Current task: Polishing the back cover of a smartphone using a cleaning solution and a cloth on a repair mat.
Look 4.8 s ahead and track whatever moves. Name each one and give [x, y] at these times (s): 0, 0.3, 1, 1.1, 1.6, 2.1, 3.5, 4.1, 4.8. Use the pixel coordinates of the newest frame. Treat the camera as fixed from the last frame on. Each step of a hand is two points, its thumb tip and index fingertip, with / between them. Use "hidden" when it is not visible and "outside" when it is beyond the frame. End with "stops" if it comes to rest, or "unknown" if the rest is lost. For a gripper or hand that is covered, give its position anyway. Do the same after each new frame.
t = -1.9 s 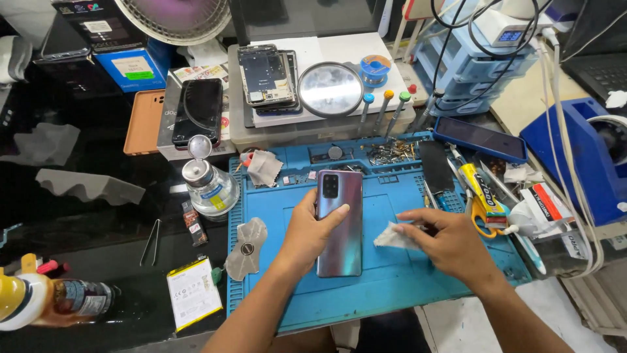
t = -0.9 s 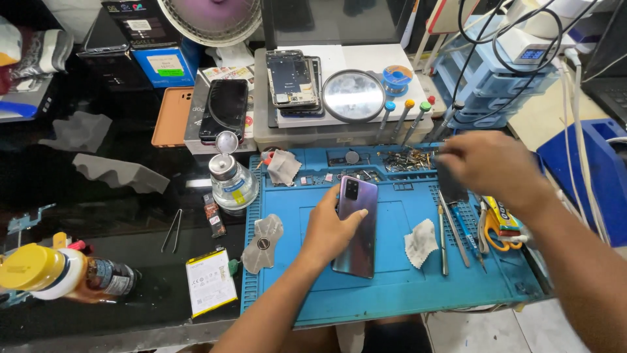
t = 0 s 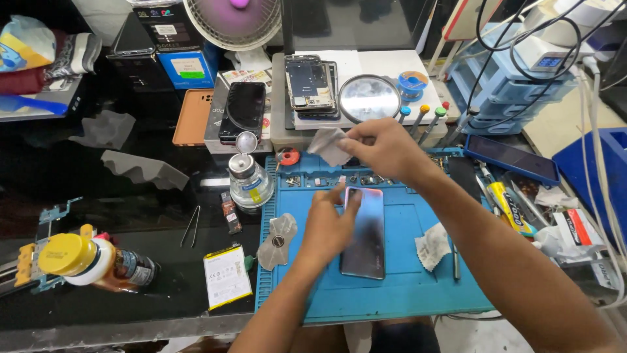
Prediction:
white cleaning cloth: [329, 146] [311, 133] [227, 154] [226, 154] [228, 154] [279, 177] [342, 251] [370, 220] [366, 218]
left hand: [362, 196]/[343, 187] [239, 188]/[299, 162] [344, 235]/[326, 218] [370, 250]/[326, 223] [310, 239]/[301, 220] [260, 240]/[264, 227] [270, 255]/[274, 240] [377, 276]/[324, 238] [389, 297]/[331, 253]
right hand: [347, 144]/[341, 143] [316, 124]/[314, 120] [257, 174]/[225, 161] [260, 172]/[226, 161] [259, 165]/[231, 166] [294, 164]/[277, 165] [377, 308]/[335, 261] [383, 271]/[367, 223] [370, 278]/[363, 221]

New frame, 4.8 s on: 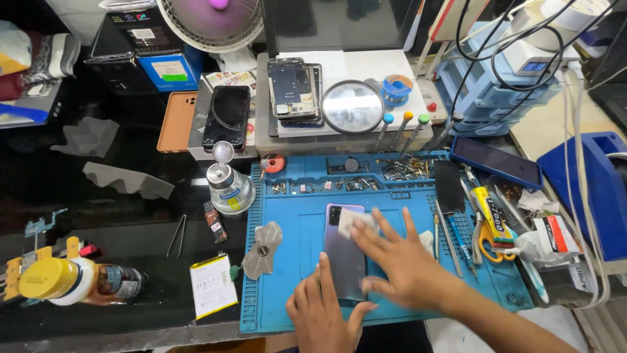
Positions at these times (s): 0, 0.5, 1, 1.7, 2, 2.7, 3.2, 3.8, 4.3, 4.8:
white cleaning cloth: [356, 225] [338, 263] [351, 214] [351, 265] [355, 285] [363, 263] [357, 273] [361, 278] [424, 255] [412, 237]
left hand: [377, 301]/[321, 259] [284, 286]/[266, 263] [286, 273]/[306, 289] [233, 256]/[278, 214] [276, 236]/[286, 221] [334, 263]/[338, 247] [330, 273]/[337, 255] [331, 258]/[331, 242] [356, 263]/[357, 245] [366, 242]/[339, 204]
right hand: [359, 284]/[352, 230] [355, 338]/[332, 270] [340, 265]/[344, 218] [344, 334]/[345, 271] [363, 330]/[349, 295] [350, 329]/[361, 270] [346, 346]/[352, 279] [369, 302]/[359, 286] [443, 256]/[433, 244] [428, 229]/[420, 223]

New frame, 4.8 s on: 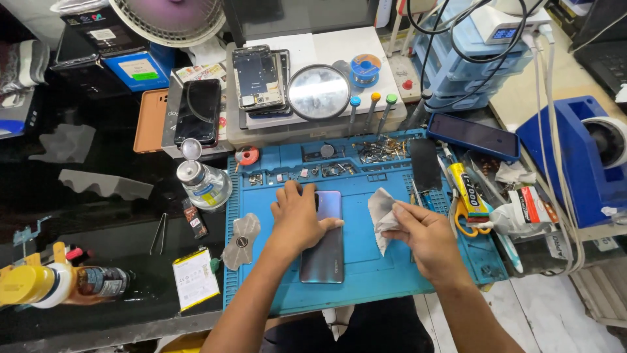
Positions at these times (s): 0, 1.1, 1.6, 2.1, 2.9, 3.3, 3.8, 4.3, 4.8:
purple-blue gradient smartphone: [322, 237] [336, 231] [333, 234] [330, 224] [334, 227] [338, 225] [335, 227] [332, 226] [324, 228]
white cleaning cloth: [383, 218] [362, 217] [352, 217] [352, 215] [174, 151] [188, 157] [187, 159] [292, 176] [307, 197]
left hand: [338, 226]/[311, 190] [330, 255]/[337, 265] [343, 283]/[335, 258] [323, 195]/[317, 181] [296, 174]/[305, 176] [288, 168]/[311, 176] [273, 163]/[313, 180] [258, 164]/[317, 183] [256, 161]/[315, 187]
right hand: [397, 209]/[391, 204] [370, 220]/[359, 213] [349, 232]/[349, 209] [346, 231]/[350, 207] [192, 150]/[180, 149] [215, 183]/[180, 166] [206, 185]/[179, 169] [305, 184]/[291, 169] [312, 261]/[302, 202]

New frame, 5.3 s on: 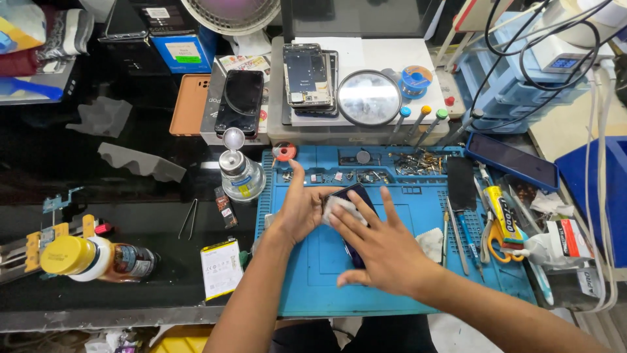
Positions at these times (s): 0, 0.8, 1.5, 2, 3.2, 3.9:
white cleaning cloth: [339, 212] [362, 190] [383, 239] [380, 231] [367, 207] [358, 187]
left hand: [293, 158]/[355, 193] [356, 197]/[352, 189] [344, 200]/[350, 191] stops
right hand: [336, 287]/[330, 216] [342, 240]/[360, 192] [371, 303]/[385, 238] [369, 294]/[385, 229] [366, 265]/[369, 206] [346, 244]/[356, 183]

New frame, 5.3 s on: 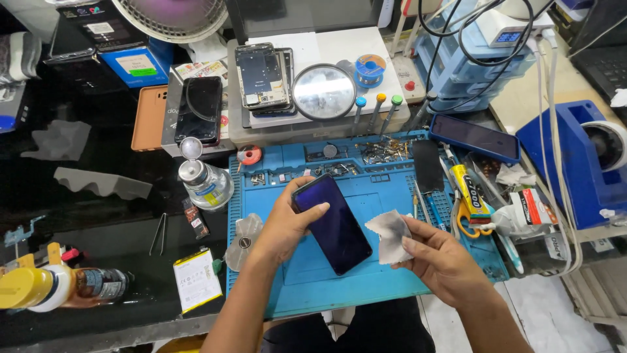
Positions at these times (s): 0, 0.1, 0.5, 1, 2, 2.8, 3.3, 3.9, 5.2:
purple-blue gradient smartphone: [332, 224] [326, 220] [326, 214] [327, 211] [328, 222] [308, 221] [307, 233] [302, 239] [300, 217]
white cleaning cloth: [391, 236] [392, 229] [253, 145] [184, 165] [285, 154] [335, 138] [312, 179] [298, 189] [288, 246]
left hand: [327, 205]/[317, 182] [325, 205]/[316, 179] [321, 193]/[315, 183] [327, 187]/[325, 179] [302, 175]/[338, 183] [307, 170]/[335, 197] [327, 189]/[329, 209] [318, 189]/[324, 210] [306, 186]/[320, 169]
right hand: [406, 243]/[393, 217] [406, 230]/[394, 208] [255, 138]/[241, 136] [198, 181]/[182, 168] [298, 146]/[275, 143] [354, 141]/[344, 125] [320, 204]/[307, 178] [311, 235]/[300, 189] [294, 322]/[289, 248]

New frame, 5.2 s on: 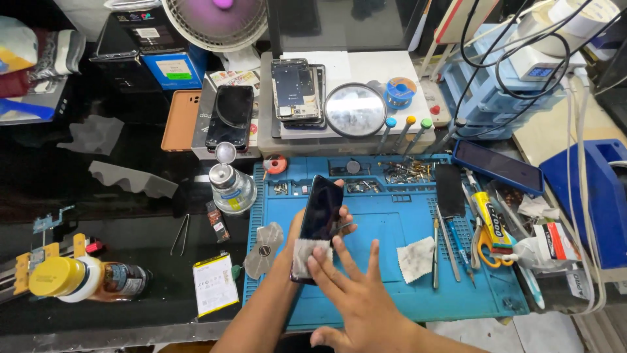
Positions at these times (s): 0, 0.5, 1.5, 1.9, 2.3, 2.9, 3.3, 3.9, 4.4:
purple-blue gradient smartphone: [317, 229] [318, 233] [322, 213] [323, 214] [320, 210] [318, 215] [318, 214] [316, 214] [318, 221]
white cleaning cloth: [311, 258] [335, 204] [388, 238] [335, 231] [331, 232] [360, 218] [356, 216] [350, 229] [361, 213]
left hand: [326, 199]/[341, 183] [321, 193]/[344, 184] [248, 187]/[308, 176] [261, 189]/[295, 169] [254, 188]/[287, 166] [268, 191]/[282, 169] [268, 195]/[281, 171] [263, 199]/[273, 177] [265, 201]/[275, 180]
right hand: [313, 337]/[311, 260] [323, 259]/[336, 201] [389, 237]/[386, 230] [325, 275]/[335, 227] [320, 299]/[330, 230] [343, 268]/[365, 209] [333, 271]/[364, 211] [319, 294]/[354, 225] [358, 245]/[372, 196]

